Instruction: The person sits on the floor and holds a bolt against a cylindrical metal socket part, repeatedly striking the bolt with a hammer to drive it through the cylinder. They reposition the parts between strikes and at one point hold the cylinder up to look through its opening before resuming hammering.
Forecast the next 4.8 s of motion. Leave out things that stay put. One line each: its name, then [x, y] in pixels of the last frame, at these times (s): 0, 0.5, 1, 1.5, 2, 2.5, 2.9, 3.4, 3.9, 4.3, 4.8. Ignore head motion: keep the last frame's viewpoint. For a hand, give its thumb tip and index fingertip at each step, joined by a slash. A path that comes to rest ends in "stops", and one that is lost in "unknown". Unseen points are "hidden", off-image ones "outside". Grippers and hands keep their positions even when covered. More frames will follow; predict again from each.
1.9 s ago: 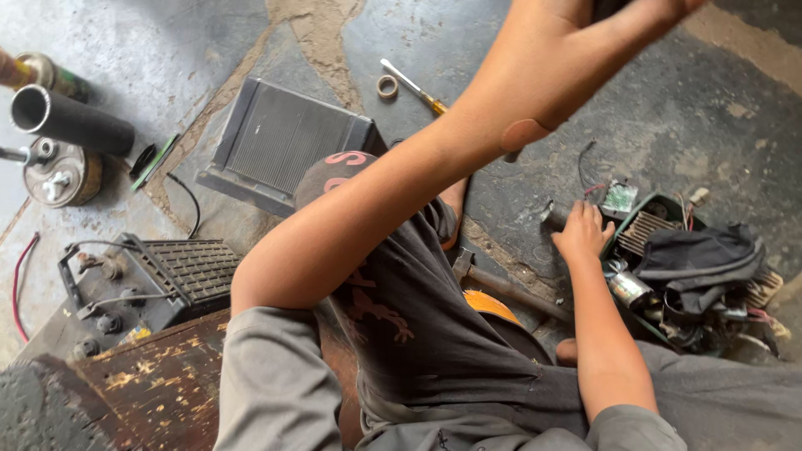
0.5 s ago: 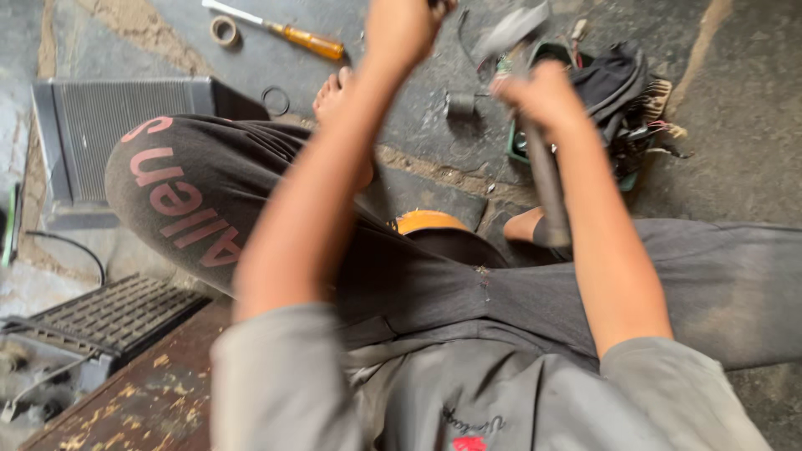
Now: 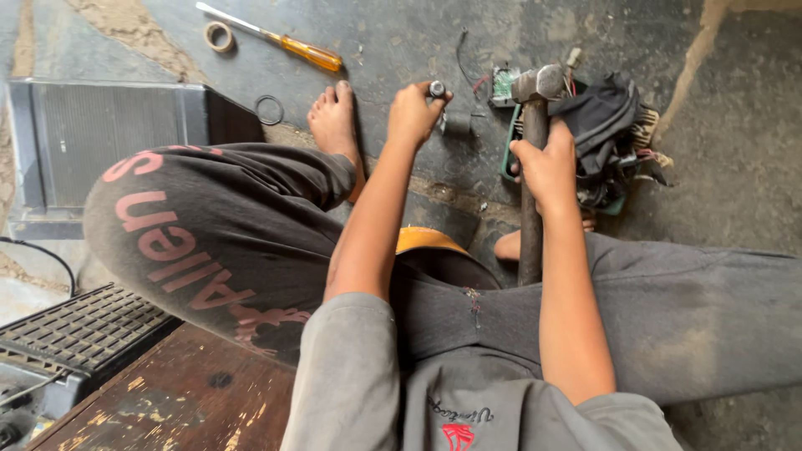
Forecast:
hammer with a wooden handle: [534, 163] [525, 147] [505, 141] [513, 138] [497, 131] [498, 135] [512, 149] [498, 145] [462, 205] [442, 157] [442, 157]
long steel bolt: [435, 98] [438, 107] [442, 112] [441, 108] [445, 103] [436, 99] [426, 93] [437, 91] [390, 93] [375, 102] [413, 103]
left hand: [451, 95]/[438, 91] [449, 106]/[439, 105] [452, 111]/[445, 107] [451, 105]/[442, 103] [449, 107]/[446, 98] [446, 97]/[440, 88] [436, 91]/[427, 91] [446, 89]/[434, 90] [386, 74]/[374, 89] [366, 79]/[355, 97] [411, 81]/[399, 87]
right hand: [514, 141]/[529, 125] [505, 142]/[521, 128] [486, 151]/[504, 134] [493, 150]/[509, 131] [473, 149]/[500, 127] [480, 124]/[494, 122] [490, 126]/[506, 124] [492, 136]/[506, 127] [433, 223]/[440, 189] [459, 151]/[455, 113] [434, 197]/[431, 181]

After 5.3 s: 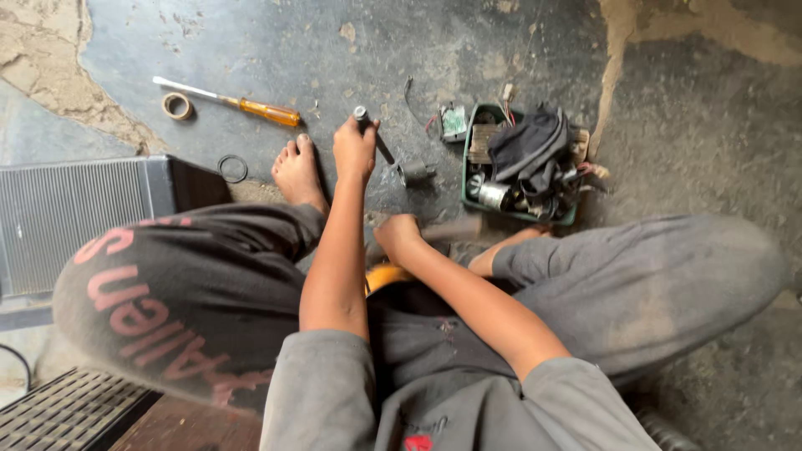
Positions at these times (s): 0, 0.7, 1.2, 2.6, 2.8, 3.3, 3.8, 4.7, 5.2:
hammer with a wooden handle: [424, 234] [421, 262] [421, 262] hidden [418, 229] [450, 230] [464, 207] [475, 181] [464, 178]
long steel bolt: [375, 138] [502, 143] [533, 167] [531, 76] [505, 84] [385, 141] [388, 140] [392, 142] [392, 147]
dark metal cylinder: [416, 174] [407, 161] [401, 152] hidden hidden [414, 163] stops
left hand: [376, 119]/[367, 123] [500, 151]/[485, 138] [536, 193]/[512, 162] [538, 102]/[508, 74] [497, 111]/[485, 88] [390, 148]/[383, 138] [395, 140]/[389, 129] [398, 146]/[395, 135] [403, 148]/[394, 140]
right hand: [397, 250]/[391, 239] [393, 176]/[396, 153] [403, 160]/[401, 134] [410, 232]/[404, 203] [439, 229]/[430, 211] [417, 241]/[424, 220] [450, 190]/[470, 194] [455, 170]/[464, 168] [432, 175]/[440, 177]

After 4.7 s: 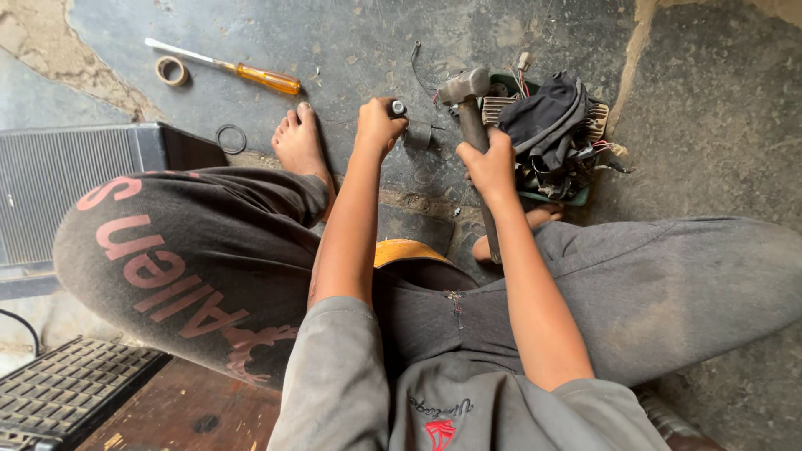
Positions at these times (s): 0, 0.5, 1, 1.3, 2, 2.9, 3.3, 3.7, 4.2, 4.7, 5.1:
hammer with a wooden handle: [479, 153] [468, 149] [470, 146] [467, 144] [475, 109] [474, 124] [471, 110] [434, 121] [482, 110] [480, 94] [453, 125]
long steel bolt: [397, 114] [398, 119] [396, 122] [394, 120] [400, 121] [399, 115] [404, 118] [401, 132] [379, 116] [403, 121] [403, 124]
left hand: [404, 119]/[401, 106] [408, 120]/[400, 112] [405, 121]/[399, 116] [403, 119]/[397, 114] [409, 120]/[403, 112] [408, 114]/[400, 104] [412, 121]/[406, 113] [406, 125]/[402, 116] [389, 113]/[383, 106] [412, 122]/[405, 115] [406, 125]/[406, 110]
right hand: [463, 144]/[473, 142] [438, 149]/[446, 152] [434, 150]/[443, 152] [434, 152]/[443, 153] [444, 136]/[459, 122] [455, 128]/[469, 133] [456, 130]/[469, 124] [433, 154]/[450, 135] [452, 132]/[462, 126] [461, 124]/[473, 108] [434, 159]/[453, 146]

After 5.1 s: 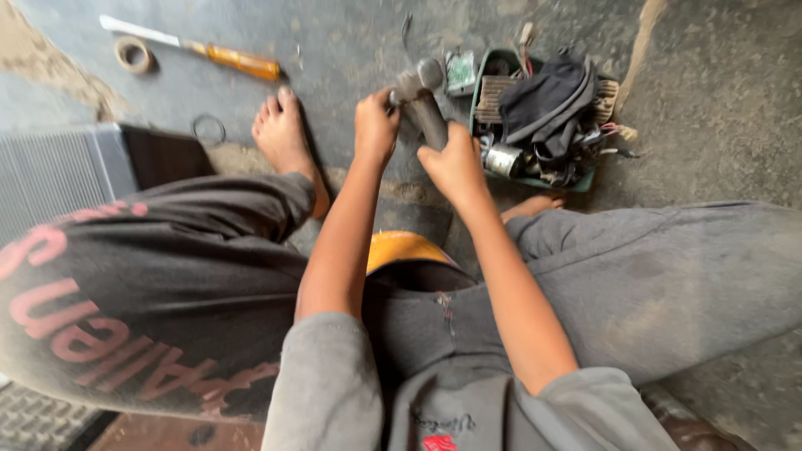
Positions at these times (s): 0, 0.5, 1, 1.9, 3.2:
hammer with a wooden handle: [437, 135] [483, 118] [478, 120] [468, 121] [457, 127]
long steel bolt: [393, 103] [348, 92] [383, 97] [400, 90] [378, 83]
left hand: [396, 103]/[396, 87] [358, 90]/[349, 87] [393, 97]/[387, 90] [410, 93]/[404, 86] [389, 83]/[381, 73]
right hand: [426, 142]/[446, 127] [456, 103]/[470, 104] [451, 101]/[467, 101] [441, 103]/[454, 103] [423, 118]/[438, 111]

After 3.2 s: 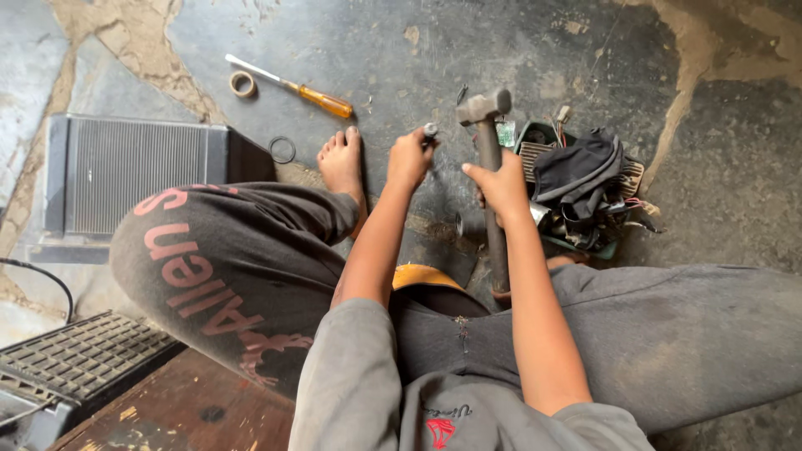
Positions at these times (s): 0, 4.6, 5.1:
hammer with a wooden handle: [493, 182] [387, 218] [386, 208]
long steel bolt: [429, 138] hidden outside
right hand: [464, 169]/[477, 166] [400, 187]/[426, 172] [368, 214]/[387, 209]

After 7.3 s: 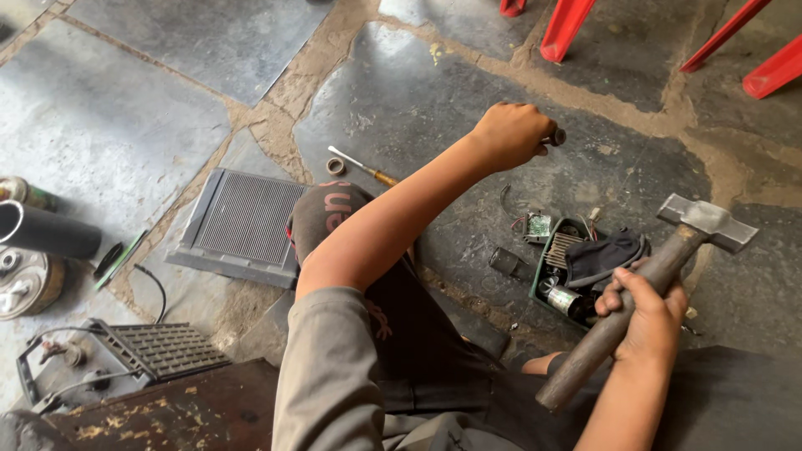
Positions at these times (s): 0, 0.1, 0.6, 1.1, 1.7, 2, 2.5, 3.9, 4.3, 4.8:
hammer with a wooden handle: [637, 298] [639, 300] [625, 283] [615, 279] [607, 280] [593, 279] [581, 280] [577, 289] [578, 297] [579, 295]
long steel bolt: [548, 135] [545, 138] [550, 133] [511, 193] [503, 244] [492, 239] [490, 235] [475, 233] [476, 236] [483, 241]
left hand: [542, 155]/[545, 141] [540, 156]/[543, 142] [549, 150]/[541, 136] [526, 190]/[514, 197] [512, 250]/[506, 243] [498, 243]/[494, 233] [498, 236]/[489, 229] [486, 228]/[478, 225] [488, 236]/[476, 227] [492, 245]/[483, 237]
right hand: [624, 271]/[641, 268] [626, 269]/[643, 266] [611, 257]/[626, 255] [604, 252]/[614, 250] [597, 250]/[604, 250] [583, 247]/[591, 249] [575, 247]/[581, 249] [570, 254]/[575, 259] [574, 264]/[580, 272] [577, 263]/[582, 267]

